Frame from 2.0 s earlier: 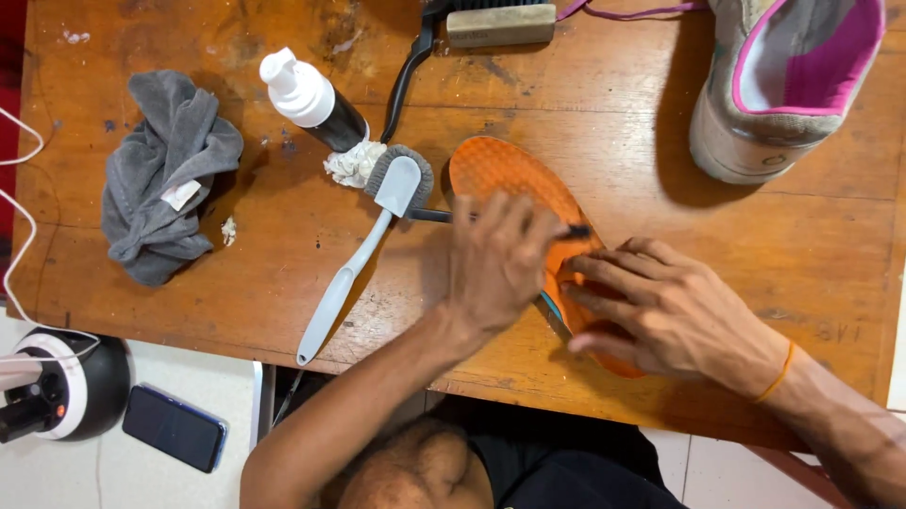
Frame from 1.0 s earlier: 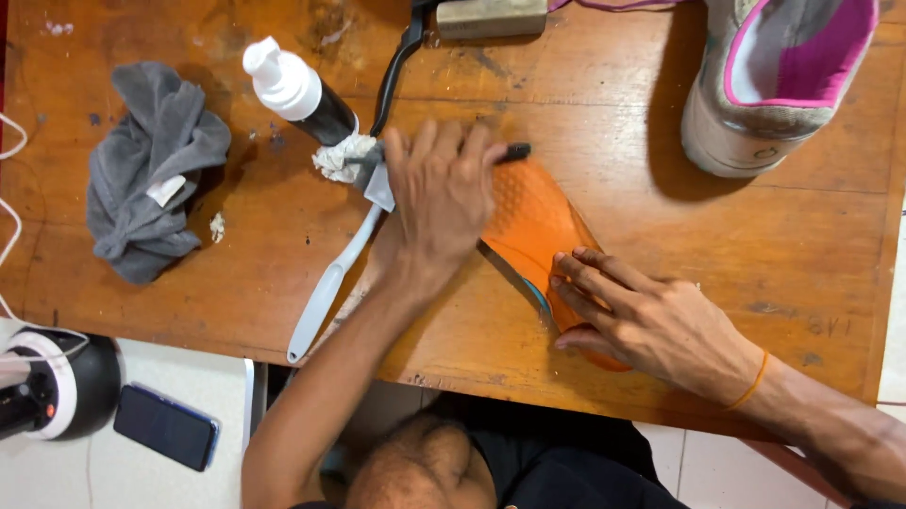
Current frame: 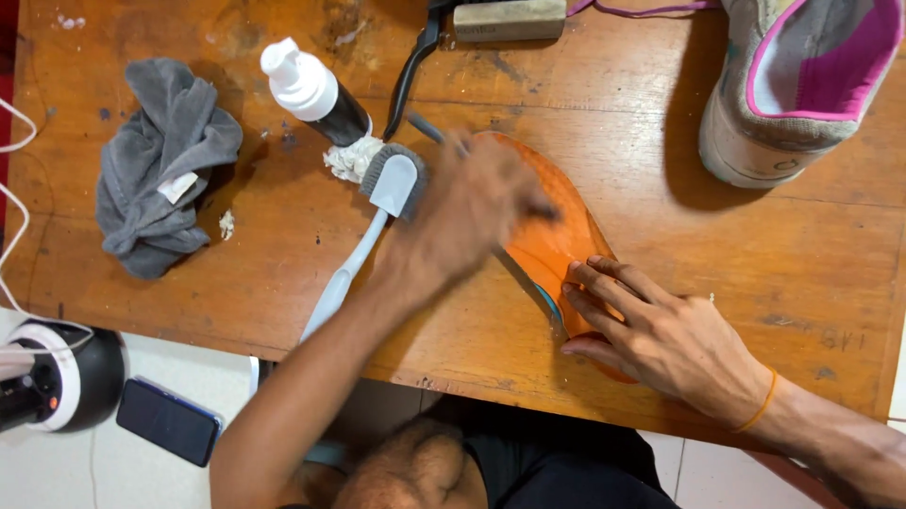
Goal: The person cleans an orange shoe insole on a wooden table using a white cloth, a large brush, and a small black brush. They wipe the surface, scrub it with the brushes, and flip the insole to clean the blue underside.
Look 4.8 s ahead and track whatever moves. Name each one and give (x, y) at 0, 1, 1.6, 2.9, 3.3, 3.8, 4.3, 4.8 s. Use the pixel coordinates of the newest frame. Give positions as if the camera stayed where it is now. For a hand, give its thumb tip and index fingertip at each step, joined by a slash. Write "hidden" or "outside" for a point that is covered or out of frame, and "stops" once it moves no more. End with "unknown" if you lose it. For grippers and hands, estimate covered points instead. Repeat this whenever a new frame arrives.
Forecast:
orange and blue shoe insole: (563, 254) (563, 254) (571, 257) (579, 264) stops
small black brush: (484, 170) (513, 159) (461, 141) (456, 139) (518, 207) (475, 173) (496, 191) (492, 230)
left hand: (535, 207)/(535, 222) (566, 176)/(560, 186) (526, 180)/(531, 190) (542, 146)/(528, 139) (588, 193)/(581, 178) (513, 155)/(515, 125) (518, 184)/(528, 161) (490, 225)/(577, 176)
right hand: (563, 343)/(573, 291) (556, 333)/(576, 288) (562, 316)/(570, 266) (565, 331)/(577, 271) (567, 335)/(574, 273) (564, 332)/(574, 255) stops

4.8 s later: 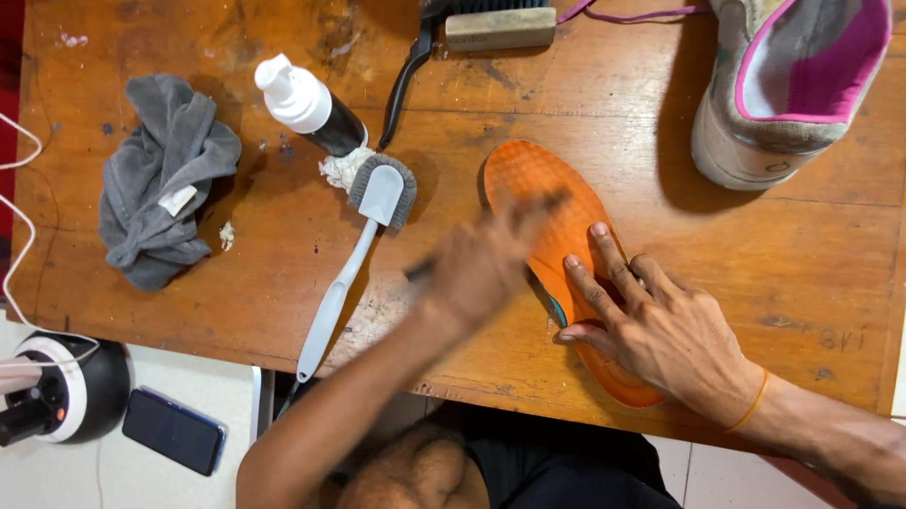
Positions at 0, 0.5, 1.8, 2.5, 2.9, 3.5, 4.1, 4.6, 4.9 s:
small black brush: (488, 235) (484, 255) (526, 233) (483, 185) (485, 209) (499, 223) (520, 237) (488, 218) (488, 216)
left hand: (486, 230)/(571, 180) (486, 257)/(554, 210) (576, 236)/(575, 195) (514, 163)/(527, 151) (509, 207)/(530, 172) (552, 210)/(576, 189) (562, 229)/(575, 201) (496, 223)/(547, 165) (501, 228)/(521, 194)
right hand: (561, 337)/(571, 262) (564, 335)/(548, 272) (563, 338)/(555, 276) stops

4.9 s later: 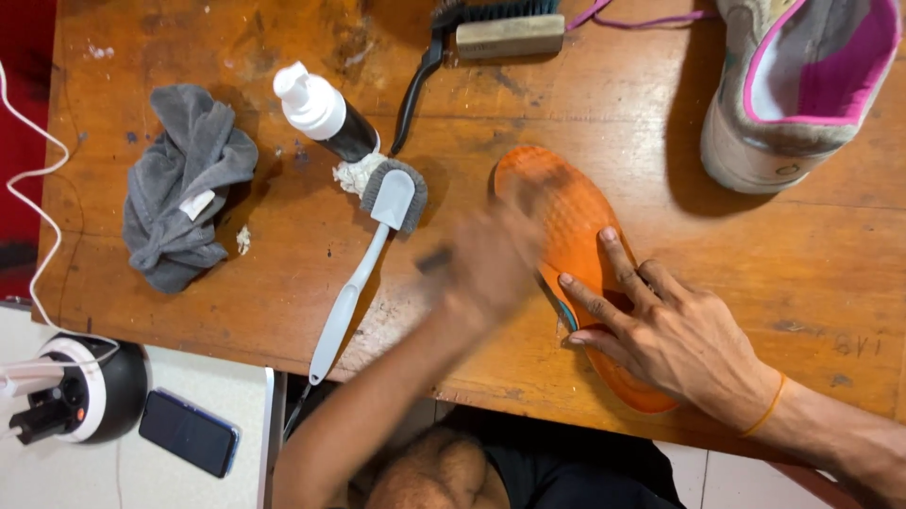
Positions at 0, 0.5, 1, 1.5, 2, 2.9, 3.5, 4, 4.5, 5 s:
small black brush: (495, 221) (469, 186) (507, 216) (456, 200) (458, 210) (470, 182) (466, 182) (501, 258) (464, 249) (451, 222)
left hand: (508, 233)/(528, 199) (508, 163)/(510, 140) (527, 206)/(563, 191) (501, 173)/(495, 156) (488, 199)/(497, 154) (511, 159)/(503, 144) (507, 158)/(499, 136) (518, 252)/(554, 216) (492, 241)/(517, 183) (490, 211)/(498, 167)

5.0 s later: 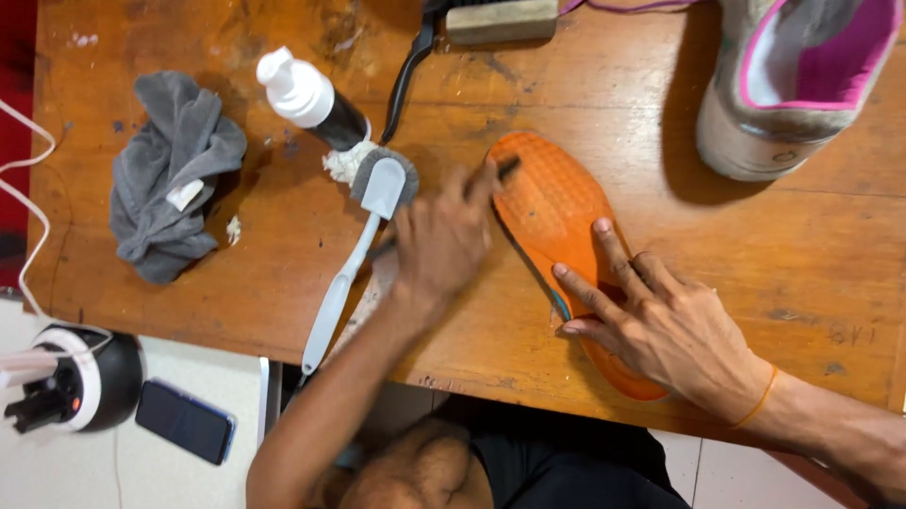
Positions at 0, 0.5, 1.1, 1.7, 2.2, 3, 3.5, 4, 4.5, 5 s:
small black brush: (443, 211) (514, 236) (518, 218) (477, 236) (464, 266) (473, 179) (517, 204) (546, 247) (481, 196) (468, 200)
left hand: (483, 199)/(491, 154) (541, 232)/(568, 205) (520, 214)/(605, 183) (498, 237)/(533, 188) (490, 259)/(514, 207) (512, 154)/(514, 127) (536, 191)/(588, 158) (583, 240)/(602, 208) (505, 185)/(517, 149) (493, 194)/(519, 166)
right hand: (569, 330)/(559, 265) (567, 334)/(558, 263) (575, 328)/(559, 274) (577, 333)/(563, 277) (576, 331)/(564, 279) (575, 330)/(565, 280) (572, 332)/(560, 280) (574, 331)/(592, 303) (574, 334)/(564, 281) (577, 338)/(567, 282)

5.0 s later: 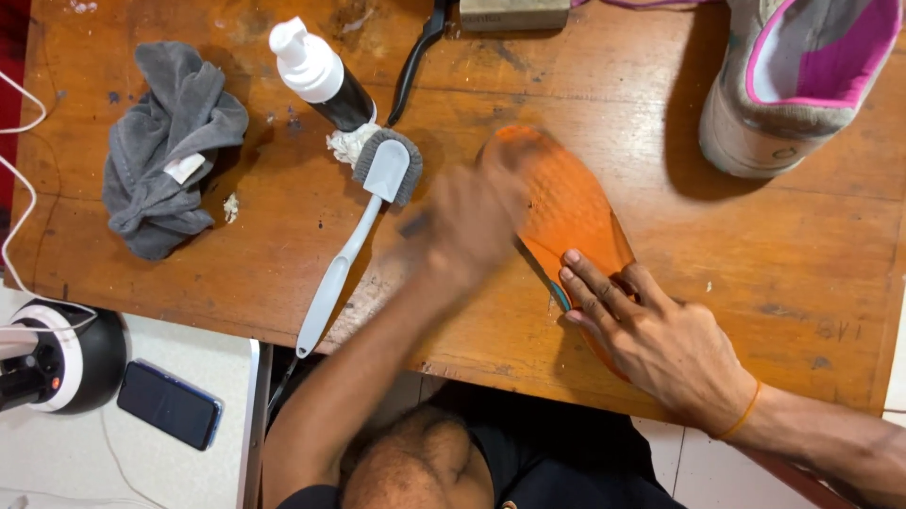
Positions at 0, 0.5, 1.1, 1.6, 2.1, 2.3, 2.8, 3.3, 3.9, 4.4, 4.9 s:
orange and blue shoe insole: (576, 250) (580, 256) (574, 269) (674, 205) (676, 224) (657, 253) (642, 267) (603, 229) (593, 199) (572, 204) (574, 203)
small black brush: (470, 188) (423, 219) (436, 230) (424, 260) (432, 259) (501, 306) (493, 273) (419, 262) (415, 266) (530, 333) (548, 357)
left hand: (495, 182)/(522, 156) (455, 194)/(457, 162) (441, 218)/(456, 170) (433, 250)/(444, 203) (442, 250)/(457, 209) (525, 296)/(561, 267) (510, 261)/(553, 221) (443, 249)/(444, 206) (435, 251)/(445, 217) (554, 352)/(610, 350) (562, 385)/(627, 382)
right hand: (574, 327)/(566, 271) (630, 230)/(618, 206) (597, 260)/(615, 243) (648, 220)/(614, 207) (667, 217)/(620, 243) (623, 193)/(602, 248) (623, 252)/(594, 261) (634, 212)/(654, 137) (637, 203)/(624, 156) (618, 215)/(604, 176) (619, 207)/(610, 171)

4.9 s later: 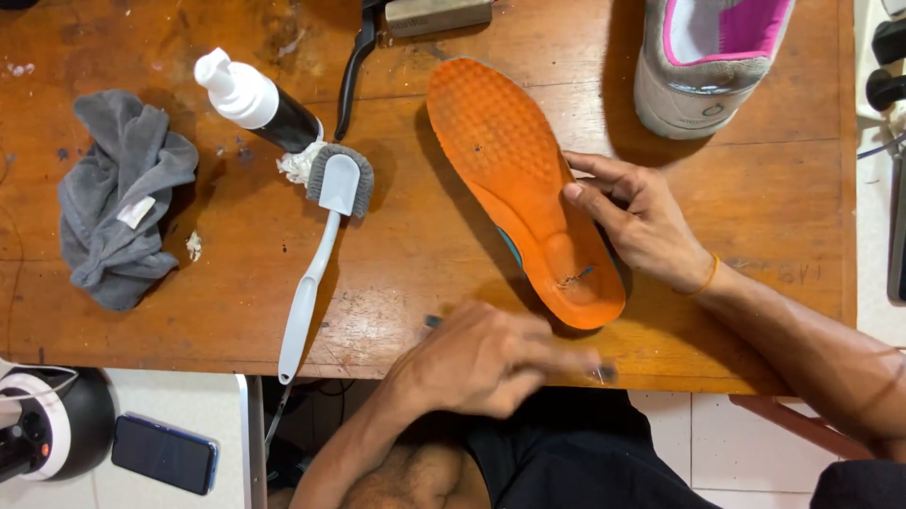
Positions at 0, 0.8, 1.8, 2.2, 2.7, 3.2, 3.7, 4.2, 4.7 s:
orange and blue shoe insole: (524, 194) (520, 174) (546, 231) (530, 202) (494, 188) (483, 212) (501, 170) (548, 196) (669, 188)
small black brush: (520, 348) (484, 283) (379, 258) (374, 243) (380, 238) stops
left hand: (540, 373)/(600, 360) (506, 294)/(550, 252) (387, 251)/(405, 212) (389, 244)/(392, 205) (567, 324)/(471, 178) (464, 269)/(529, 227) (532, 269)/(477, 172) (546, 300)/(524, 209) (406, 255)/(385, 214)
right hand: (567, 191)/(556, 158) (568, 184)/(552, 144) (569, 225)/(552, 156) (564, 223)/(552, 159) (562, 262)/(520, 210) (568, 203)/(547, 185) (558, 276)/(523, 243) (562, 230)/(534, 219) (670, 141)/(632, 169)

